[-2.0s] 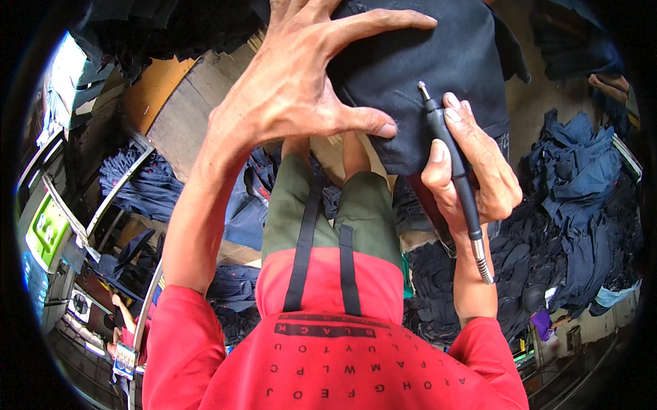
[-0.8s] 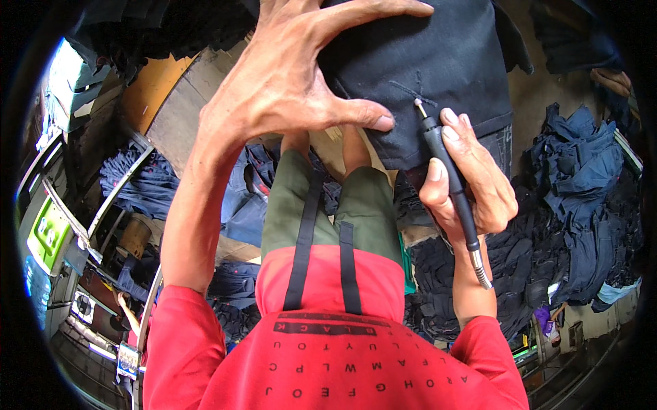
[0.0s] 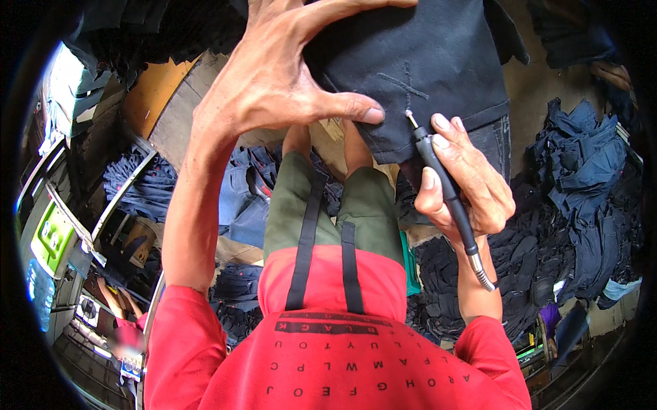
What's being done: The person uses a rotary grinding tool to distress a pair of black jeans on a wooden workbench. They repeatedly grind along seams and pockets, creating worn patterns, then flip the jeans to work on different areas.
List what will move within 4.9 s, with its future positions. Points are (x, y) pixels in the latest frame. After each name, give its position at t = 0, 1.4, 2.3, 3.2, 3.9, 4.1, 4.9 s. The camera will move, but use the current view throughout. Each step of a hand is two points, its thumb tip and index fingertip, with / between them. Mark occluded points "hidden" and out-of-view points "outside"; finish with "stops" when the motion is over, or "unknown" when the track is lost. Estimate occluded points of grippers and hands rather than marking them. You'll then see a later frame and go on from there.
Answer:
rotary grinding tool with flexible shaft: (448, 190) (439, 219) (452, 216) (442, 217) (457, 213) stops
black denim shorts: (411, 56) (399, 64) (401, 70) (394, 68) (389, 64) (388, 67) (383, 61)
left hand: (378, 122)/(394, 5) (387, 148)/(377, 143) (385, 149)/(375, 141) (379, 141)/(375, 134) (375, 134)/(370, 123) stops
right hand: (435, 161)/(438, 134) (430, 197)/(432, 179) (443, 190)/(451, 171) (431, 199)/(434, 180) (449, 192)/(455, 171) (442, 197)/(449, 176) (445, 194)/(450, 175)

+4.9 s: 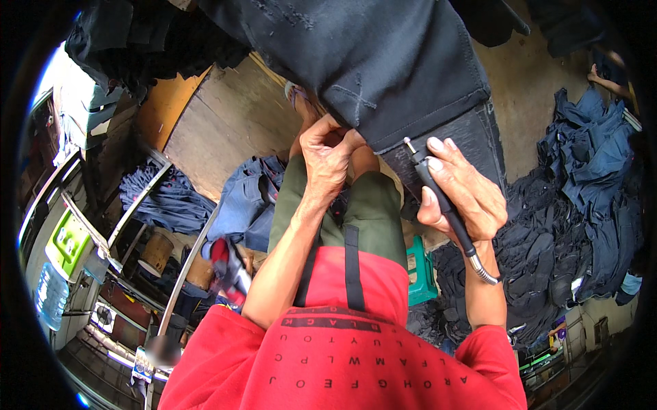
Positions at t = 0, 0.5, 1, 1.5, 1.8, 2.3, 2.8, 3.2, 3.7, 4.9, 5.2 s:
rotary grinding tool with flexible shaft: (443, 203) (450, 200) (458, 194) (468, 191) (475, 188) (483, 181) (477, 185) (471, 188) (473, 187) (445, 204) (433, 209)
black denim shorts: (364, 59) (363, 60) (362, 60) (359, 56) (358, 55) (358, 56) (362, 62) (366, 62) (367, 62) (391, 58) (390, 58)
right hand: (431, 181)/(433, 160) (440, 174)/(445, 153) (448, 171)/(457, 145) (461, 166)/(470, 139) (466, 162)/(478, 137) (475, 156)/(489, 132) (472, 163)/(483, 134) (464, 166)/(474, 140) (467, 166)/(477, 140) (438, 182)/(443, 155) (423, 187)/(425, 165)

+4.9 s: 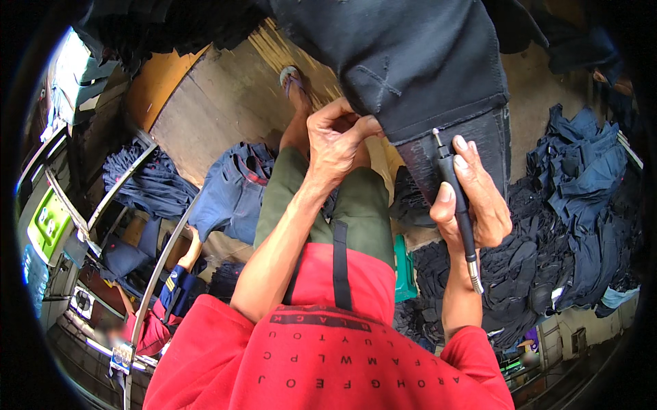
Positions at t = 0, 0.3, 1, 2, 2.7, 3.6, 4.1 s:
rotary grinding tool with flexible shaft: (457, 202) (444, 206) (452, 202) (451, 192) (462, 183) (431, 309) (391, 307)
black denim shorts: (406, 51) (405, 51) (398, 56) outside (406, 14) (393, 231) (133, 125)
right hand: (450, 180)/(459, 153) (435, 183)/(441, 160) (443, 179)/(451, 155) (448, 127)/(498, 152) (454, 141)/(502, 167) (454, 297)/(458, 296) (409, 289)/(420, 282)

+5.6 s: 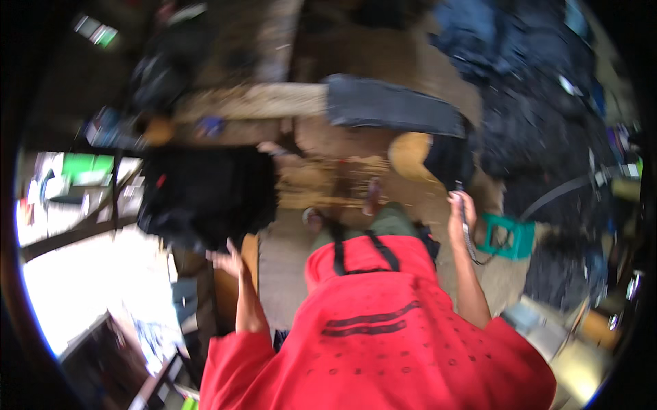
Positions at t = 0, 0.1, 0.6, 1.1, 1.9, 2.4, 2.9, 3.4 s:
rotary grinding tool with flexible shaft: (462, 210) (469, 203) (454, 156) (472, 154) (470, 159) (442, 140) (427, 142) (410, 110)
black denim shorts: (450, 159) (450, 159) (452, 145) (466, 131) (462, 134) (444, 121) (438, 128) (360, 108)
left hand: (229, 240)/(208, 252) (263, 248)/(244, 254) (347, 187)/(337, 177) (457, 121)/(458, 94) (437, 110)/(448, 105) (400, 95)/(415, 90) (394, 94)/(409, 86) (319, 110)/(306, 93)
right hand: (456, 200)/(457, 195) (464, 188)/(466, 184) (445, 148)/(455, 146) (458, 148)/(472, 142) (461, 149)/(472, 145) (436, 136)/(444, 127) (418, 146)/(424, 131) (389, 109)/(397, 98)

